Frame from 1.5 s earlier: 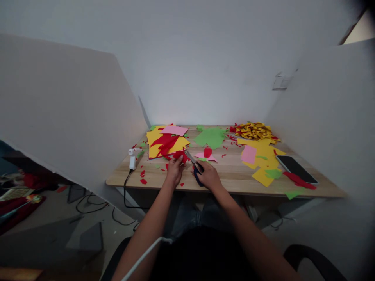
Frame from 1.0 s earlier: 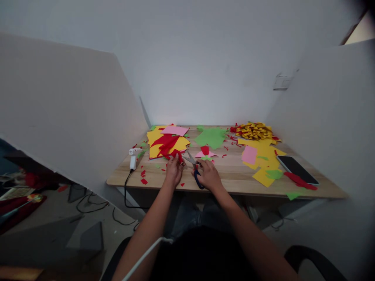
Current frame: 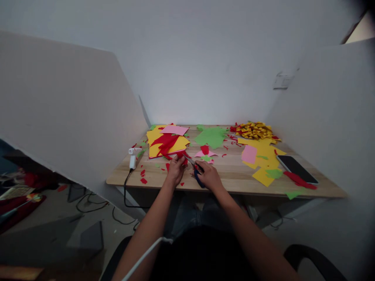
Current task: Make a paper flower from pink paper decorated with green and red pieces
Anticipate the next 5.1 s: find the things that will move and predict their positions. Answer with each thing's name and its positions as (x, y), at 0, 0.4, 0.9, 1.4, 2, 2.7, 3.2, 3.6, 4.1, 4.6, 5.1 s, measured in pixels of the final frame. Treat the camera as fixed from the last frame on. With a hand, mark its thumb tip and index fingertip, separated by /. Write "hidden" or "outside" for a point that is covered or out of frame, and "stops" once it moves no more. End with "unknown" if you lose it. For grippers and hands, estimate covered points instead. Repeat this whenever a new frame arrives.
left hand: (186, 157)/(183, 156) (185, 157)/(182, 156) (181, 155)/(180, 156) (184, 156)/(182, 158) (184, 155)/(182, 156) (183, 155)/(180, 156) (179, 153)/(176, 156) (183, 155)/(179, 156) (185, 156)/(182, 156) (181, 154)/(177, 156) (186, 157)/(182, 156)

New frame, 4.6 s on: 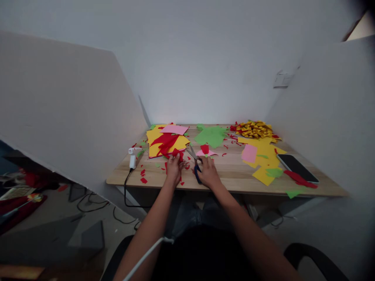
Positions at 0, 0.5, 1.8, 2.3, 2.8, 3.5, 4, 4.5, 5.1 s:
left hand: (181, 154)/(177, 156) (186, 156)/(182, 156) (186, 156)/(183, 158) (186, 157)/(184, 158) (186, 156)/(182, 159) (187, 157)/(185, 159) (185, 155)/(184, 158) (186, 156)/(182, 156) (185, 156)/(180, 155)

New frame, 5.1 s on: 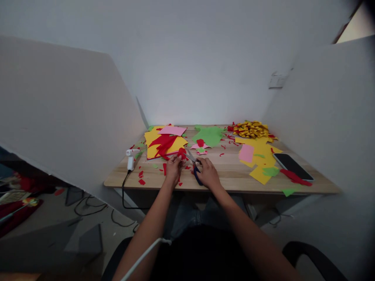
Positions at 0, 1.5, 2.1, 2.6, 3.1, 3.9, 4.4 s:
dark-handled scissors: (194, 164) (205, 162) stops
small red paper piece: (182, 154) (203, 141) stops
left hand: (183, 156)/(178, 156) (203, 145)/(198, 146) stops
right hand: (194, 169)/(196, 160) (200, 162)/(198, 157) (199, 163)/(198, 159) (198, 164)/(197, 159) stops

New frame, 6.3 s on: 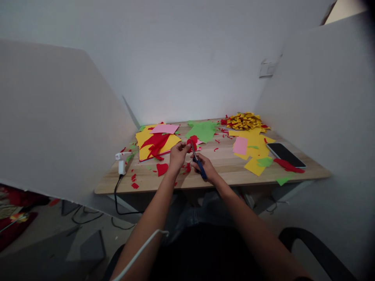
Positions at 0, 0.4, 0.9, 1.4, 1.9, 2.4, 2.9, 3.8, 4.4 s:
dark-handled scissors: (197, 160) (197, 160) (197, 160) (197, 160) (196, 160) (196, 161) (197, 158) (225, 150) (223, 150)
small red paper piece: (192, 144) (192, 145) (192, 144) (191, 145) (188, 145) (188, 147) (179, 146) (179, 151) (180, 153)
pink paper flower with red and green pieces: (196, 142) (196, 142) (196, 142) (196, 142) (196, 142) (196, 142) (196, 142) (196, 142) (189, 152)
left hand: (193, 144)/(189, 147) (193, 145)/(189, 147) (193, 146)/(189, 148) (192, 146)/(188, 148) (191, 146)/(186, 148) (190, 147)/(184, 149) (181, 144)/(178, 147) (180, 151)/(176, 152) (182, 153)/(177, 155)
right hand: (190, 164)/(192, 158) (190, 164)/(192, 159) (190, 164)/(192, 159) (190, 165)/(192, 160) (189, 165)/(191, 161) (189, 164)/(191, 160) (193, 160)/(193, 155) (211, 147)/(210, 145) (195, 156)/(195, 158)

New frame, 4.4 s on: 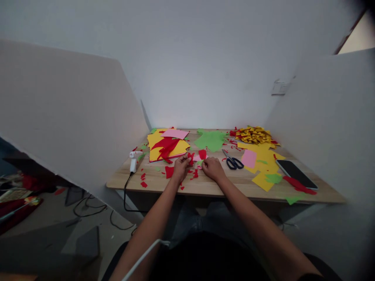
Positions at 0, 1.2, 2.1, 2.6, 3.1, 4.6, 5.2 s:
small red paper piece: (190, 158) hidden (199, 159) (199, 162) (206, 163) hidden (206, 165)
pink paper flower with red and green pieces: (201, 158) (205, 162) (194, 167) stops
white hot glue gun: (134, 160) (134, 160) (134, 160) (134, 160) (134, 160) (208, 159) (218, 160)
right hand: (203, 163)/(203, 165) (215, 157)/(214, 161) (203, 155)/(202, 159) (202, 163)/(202, 165) (211, 161)/(210, 164) (206, 170)/(203, 165) (213, 166)/(212, 166)

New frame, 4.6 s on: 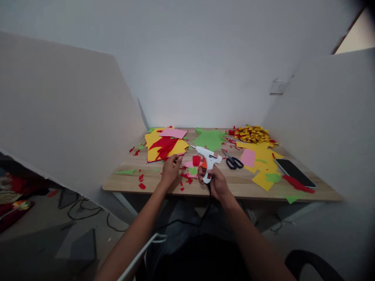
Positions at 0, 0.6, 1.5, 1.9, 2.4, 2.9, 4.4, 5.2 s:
white hot glue gun: (207, 159) (218, 160) (211, 160) (210, 160) (210, 160) (211, 160) hidden (211, 159)
left hand: (180, 157)/(181, 161) (186, 161)/(187, 161) (192, 168)/(194, 166) stops
right hand: (207, 171)/(204, 165) (214, 167)/(212, 166) (210, 164)/(215, 172) stops

